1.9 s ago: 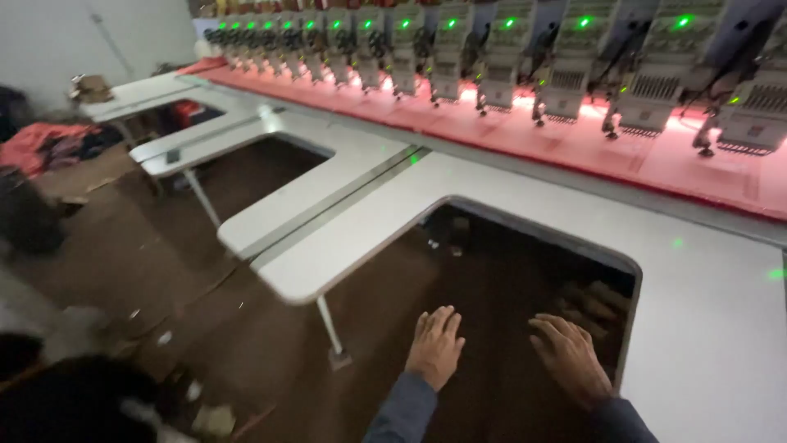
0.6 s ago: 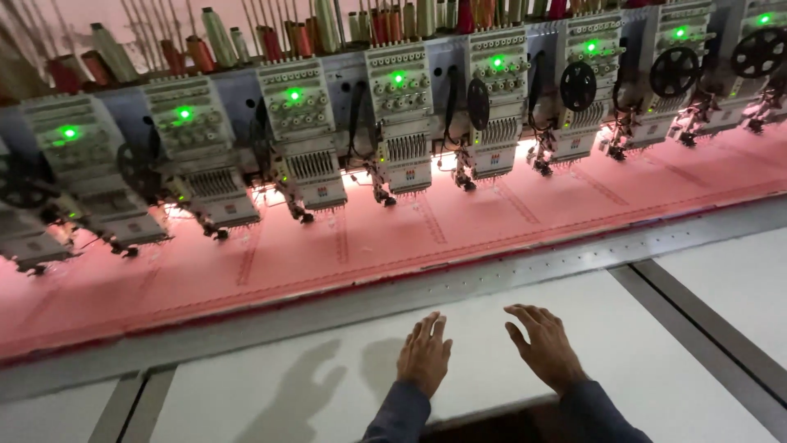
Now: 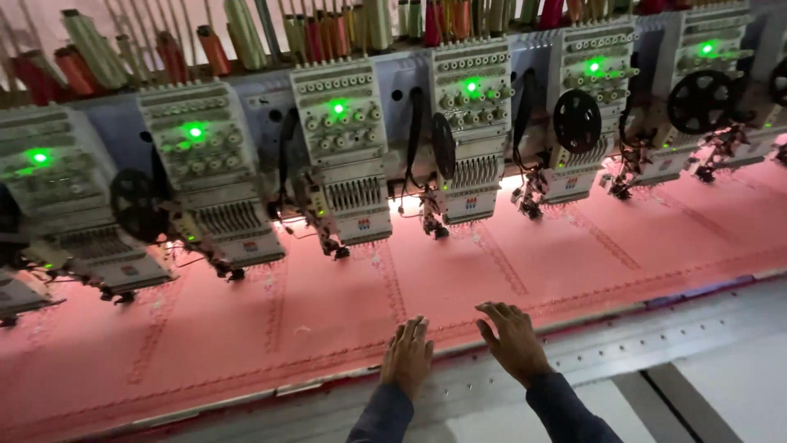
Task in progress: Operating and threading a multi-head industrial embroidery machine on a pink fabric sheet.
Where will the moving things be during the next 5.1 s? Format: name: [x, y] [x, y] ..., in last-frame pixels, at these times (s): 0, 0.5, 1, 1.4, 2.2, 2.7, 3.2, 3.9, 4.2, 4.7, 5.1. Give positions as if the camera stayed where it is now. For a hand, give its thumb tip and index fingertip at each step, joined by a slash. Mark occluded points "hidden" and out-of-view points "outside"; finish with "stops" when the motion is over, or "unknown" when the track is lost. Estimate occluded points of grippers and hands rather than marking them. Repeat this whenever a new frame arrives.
loose pale pink thread: hidden hidden hidden hidden hidden hidden hidden [470, 254] [471, 258] [464, 268] [459, 276]
left hand: [430, 341]/[426, 320] [454, 297]/[451, 284] [453, 273]/[451, 264] [448, 232]/[447, 234] [450, 230]/[449, 229] [447, 236]/[447, 234] [474, 261]/[475, 260] [470, 253]/[470, 255] [469, 254]/[470, 255] [472, 256]/[471, 261] [449, 259]/[451, 255]
right hand: [481, 324]/[476, 309] [487, 280]/[483, 271] [469, 268]/[464, 260] [462, 246]/[460, 244] [461, 249]/[460, 243] [463, 249]/[462, 244] [461, 228]/[457, 236] [459, 219]/[454, 216] [459, 222]/[455, 216] [457, 219]/[453, 217] [470, 233]/[465, 238]

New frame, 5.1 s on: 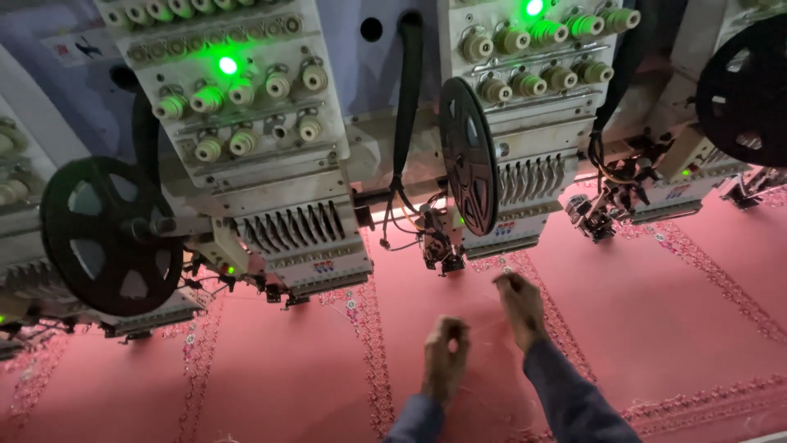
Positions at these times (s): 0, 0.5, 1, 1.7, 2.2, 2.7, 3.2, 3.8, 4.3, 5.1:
loose pale pink thread: [480, 382] [467, 402] [427, 375] [359, 386] [370, 383] [346, 381] [311, 378] [336, 355] [287, 415] [232, 436]
left hand: [462, 332]/[466, 328] outside/[502, 430] [410, 390]/[413, 389] [326, 314]/[331, 307] [345, 299]/[345, 288] [353, 324]/[355, 317] [346, 422]/[354, 427] [333, 383]/[332, 350] outside [235, 420]/[235, 417]
right hand: [500, 281]/[491, 287] [513, 323]/[501, 311] [449, 362]/[438, 344] [387, 361]/[384, 347] [387, 356]/[389, 347] [390, 354]/[387, 344] [371, 302]/[360, 294] [380, 336]/[365, 336] [325, 387]/[318, 376] outside

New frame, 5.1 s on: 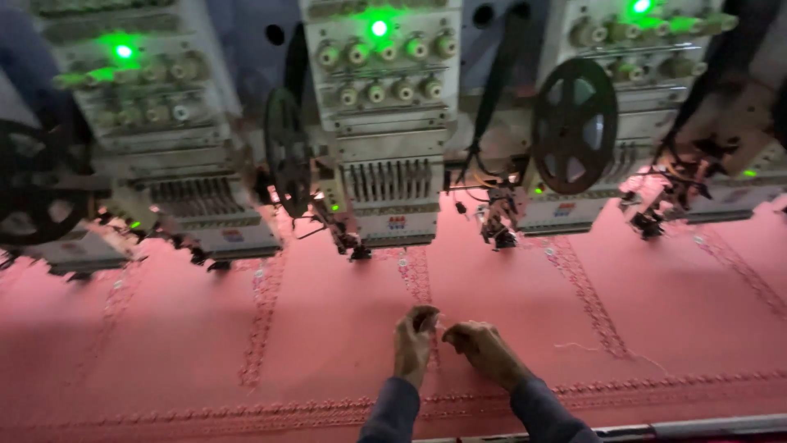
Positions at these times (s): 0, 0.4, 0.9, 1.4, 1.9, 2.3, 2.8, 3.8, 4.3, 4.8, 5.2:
loose pale pink thread: [440, 325] [480, 328] [532, 332] [595, 346] [620, 347] [607, 344] [577, 342] [507, 337] [513, 304] [504, 293] [503, 282]
left hand: [434, 316]/[437, 313] [507, 344]/[515, 341] [507, 315]/[517, 323] [582, 341]/[589, 316] [593, 347]/[594, 335] [596, 319]/[605, 323] [659, 366]/[680, 362] [485, 331]/[482, 349] [484, 301]/[497, 318] [509, 300]/[522, 308] [512, 284]/[523, 292]
right hand: [453, 335]/[445, 341] [523, 325]/[517, 316] [584, 368]/[576, 340] [601, 322]/[599, 319] [634, 343]/[631, 328] [612, 330]/[618, 336] [667, 315]/[658, 317] [521, 320]/[504, 323] [553, 258]/[558, 251] [549, 255]/[556, 245] [546, 267]/[552, 262]

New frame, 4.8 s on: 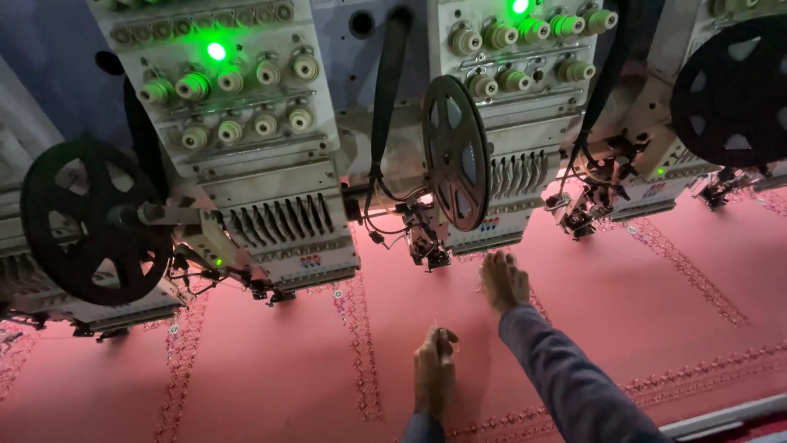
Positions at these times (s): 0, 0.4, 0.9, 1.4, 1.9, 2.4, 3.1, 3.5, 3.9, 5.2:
loose pale pink thread: [439, 324] [438, 311] [444, 306] [449, 308] [447, 314] hidden hidden hidden hidden hidden
left hand: [440, 337]/[455, 344] [442, 318]/[456, 323] [446, 322]/[459, 323] [446, 321]/[457, 331] [449, 327]/[459, 337] [447, 337]/[459, 331] [413, 372]/[433, 360] [393, 390]/[402, 370] [371, 401]/[385, 385] [387, 279]/[384, 273]
right hand: [484, 272]/[491, 260] [484, 285]/[488, 279] [492, 275]/[492, 278] [508, 284]/[496, 283] [497, 287]/[503, 262] [499, 309]/[499, 296] [440, 380]/[441, 343] [419, 412]/[416, 367] [445, 421]/[445, 420] [452, 336]/[449, 330]

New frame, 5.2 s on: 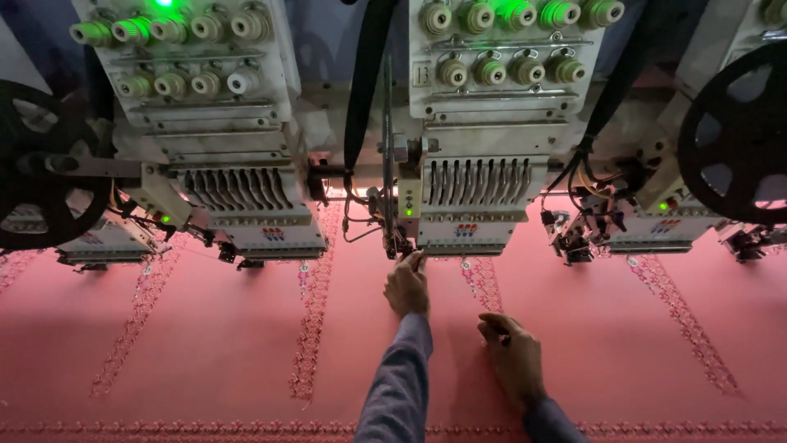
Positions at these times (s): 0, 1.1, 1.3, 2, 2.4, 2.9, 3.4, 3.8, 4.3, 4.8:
left hand: [424, 259]/[422, 252] [443, 350]/[441, 359] [435, 344]/[437, 348] [438, 267]/[440, 264] [447, 259]/[446, 258] [451, 256]/[450, 257] [437, 282]/[445, 282] [455, 283]/[457, 284] [447, 258]/[442, 257] [449, 309]/[456, 305]
right hand: [481, 326]/[479, 320] [435, 251]/[426, 250] [426, 255]/[427, 254] [495, 314]/[483, 306] [491, 313]/[479, 306] [488, 312]/[475, 304] [486, 309]/[476, 302] [459, 269]/[453, 276] [467, 284]/[465, 279] [463, 288]/[459, 286]

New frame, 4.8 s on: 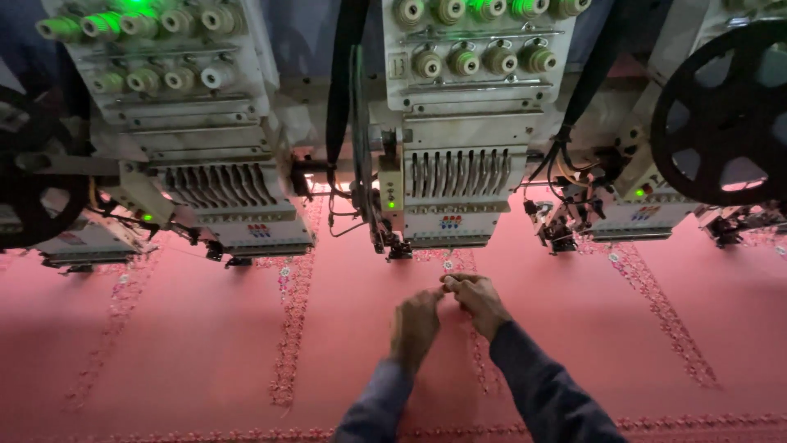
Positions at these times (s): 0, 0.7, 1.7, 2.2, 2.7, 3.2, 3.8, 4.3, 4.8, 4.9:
left hand: [432, 302]/[439, 298] [436, 338]/[450, 342] [419, 331]/[419, 324] [432, 379]/[425, 340] [363, 367]/[380, 334] [276, 350]/[289, 340] [235, 280]/[235, 264] [237, 265]/[237, 255] [233, 315]/[237, 309] [236, 334]/[240, 330]
right hand: [446, 280]/[443, 279] [453, 273]/[437, 283] [439, 345]/[432, 325] [489, 347]/[478, 312] [381, 404]/[387, 350] [322, 424]/[323, 360] [276, 325]/[274, 300] [306, 313]/[295, 298] [286, 298]/[277, 296] [265, 303]/[250, 287]

